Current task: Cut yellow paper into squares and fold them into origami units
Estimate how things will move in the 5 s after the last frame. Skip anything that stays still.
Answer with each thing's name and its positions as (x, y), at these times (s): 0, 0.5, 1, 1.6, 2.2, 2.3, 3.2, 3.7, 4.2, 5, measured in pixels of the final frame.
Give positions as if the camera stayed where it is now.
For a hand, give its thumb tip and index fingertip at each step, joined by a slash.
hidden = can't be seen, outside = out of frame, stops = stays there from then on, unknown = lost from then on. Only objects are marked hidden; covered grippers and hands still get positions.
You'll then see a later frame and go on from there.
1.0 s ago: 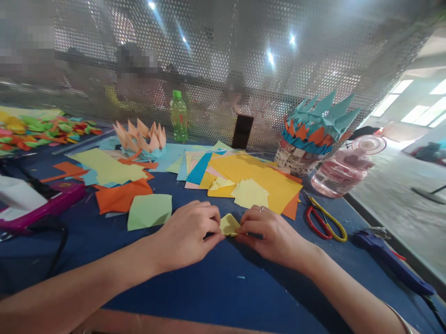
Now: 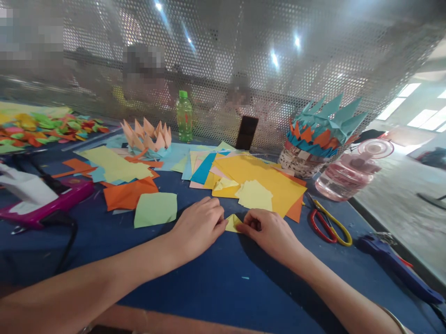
left hand: (226, 218)/(216, 227) (225, 219)/(222, 223) (225, 218)/(225, 219) (233, 233)/(226, 228) (227, 214)/(230, 221) (228, 215)/(232, 222) (233, 220)/(231, 233) (232, 217)/(232, 228) (231, 220)/(229, 232) (230, 225)/(224, 239)
right hand: (240, 225)/(249, 231) (240, 225)/(236, 214) (240, 225)/(237, 217) (242, 222)/(241, 217) (243, 215)/(237, 219) (242, 215)/(237, 220) (244, 216)/(241, 225) (238, 224)/(235, 224) (236, 228)/(241, 233) (237, 234)/(243, 241)

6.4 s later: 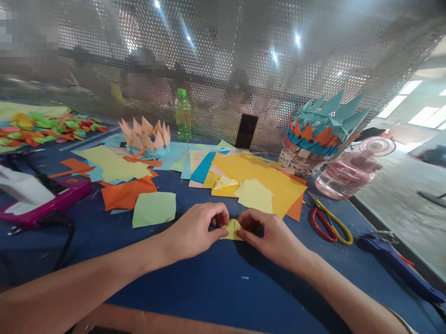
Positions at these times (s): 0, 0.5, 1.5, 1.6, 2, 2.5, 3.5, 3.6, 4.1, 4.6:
left hand: (227, 230)/(225, 226) (224, 230)/(229, 218) (228, 222)/(230, 225) (227, 221)/(230, 223) (227, 221)/(228, 227) (224, 224)/(227, 234) (217, 235)/(222, 239) (218, 237)/(222, 240) (224, 247)/(230, 242) (222, 234)/(229, 239)
right hand: (240, 232)/(239, 228) (241, 226)/(237, 225) (240, 226)/(239, 226) (240, 226)/(239, 226) (241, 226)/(238, 227) (242, 227)/(236, 234) (251, 229)/(243, 239) (251, 230)/(243, 239) (248, 230)/(240, 237) (253, 231)/(246, 238)

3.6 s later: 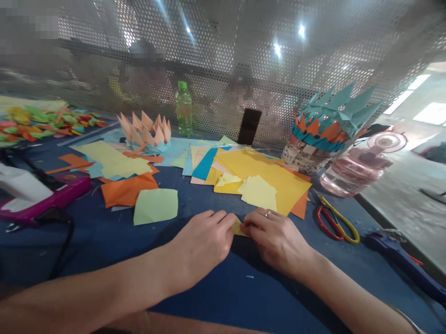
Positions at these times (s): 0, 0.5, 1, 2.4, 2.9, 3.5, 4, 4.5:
small folded yellow paper: (238, 227) (239, 224) (237, 225) (217, 175) (214, 176) (219, 188) stops
left hand: (222, 235)/(226, 238) (228, 246)/(234, 240) (226, 231)/(233, 237) (216, 175)/(218, 170) (217, 178)/(218, 173) (231, 199)/(236, 200) (234, 229)/(245, 234) (231, 218)/(231, 229)
right hand: (256, 228)/(248, 237) (253, 228)/(244, 235) (258, 229)/(250, 236) (271, 194)/(271, 187) (271, 196)/(272, 189) (271, 198)/(270, 190) (249, 134)/(255, 132) (243, 130)/(250, 129)

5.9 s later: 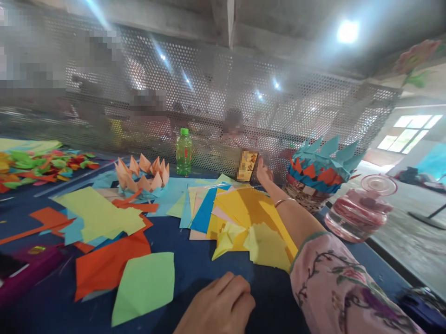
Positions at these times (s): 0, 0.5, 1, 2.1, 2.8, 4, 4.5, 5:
left hand: (240, 300)/(249, 310) (245, 316)/(258, 324) (239, 301)/(242, 307) (234, 300)/(243, 305) (229, 301)/(243, 304) (233, 302)/(242, 303) (235, 295)/(240, 303) (234, 297)/(243, 303)
right hand: (256, 165)/(259, 164) (254, 174)/(261, 167) (244, 156)/(247, 154) unknown

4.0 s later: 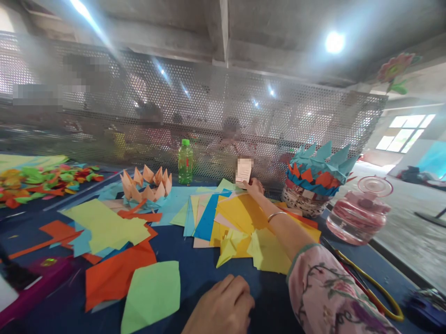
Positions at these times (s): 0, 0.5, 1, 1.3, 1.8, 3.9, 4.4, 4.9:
black smartphone: (243, 173) (243, 173) (243, 167) (244, 175) (245, 228) (358, 247) (362, 247) (363, 248)
left hand: (239, 309)/(248, 310) (241, 302)/(246, 310) (240, 304)/(250, 310) (220, 237)/(221, 227) (220, 229)/(229, 230) unknown
right hand: (246, 182)/(250, 180) (240, 180)/(246, 178) (242, 175)/(249, 172) (248, 195)/(256, 175) (272, 246)/(259, 213) (388, 272)/(391, 265) (393, 272)/(397, 264) (394, 274)/(397, 264)

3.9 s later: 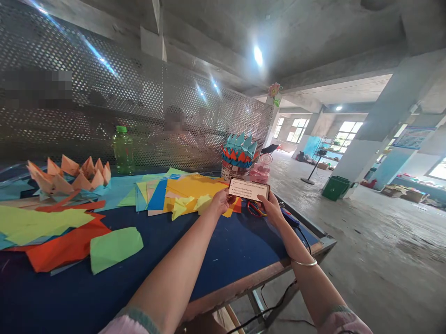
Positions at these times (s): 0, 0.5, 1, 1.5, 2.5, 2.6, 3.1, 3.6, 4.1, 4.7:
black smartphone: (249, 189) (250, 189) (250, 188) (252, 187) (251, 187) (251, 187) (251, 187) (251, 188) (241, 189) (232, 194)
right hand: (257, 195)/(260, 193) (259, 195)/(262, 192) (259, 195)/(262, 191) (260, 194)/(264, 190) (259, 195)/(263, 190) (259, 195)/(263, 190) (259, 194)/(263, 191) (259, 191)/(262, 190) (264, 186)/(250, 191) (241, 189)/(229, 193)

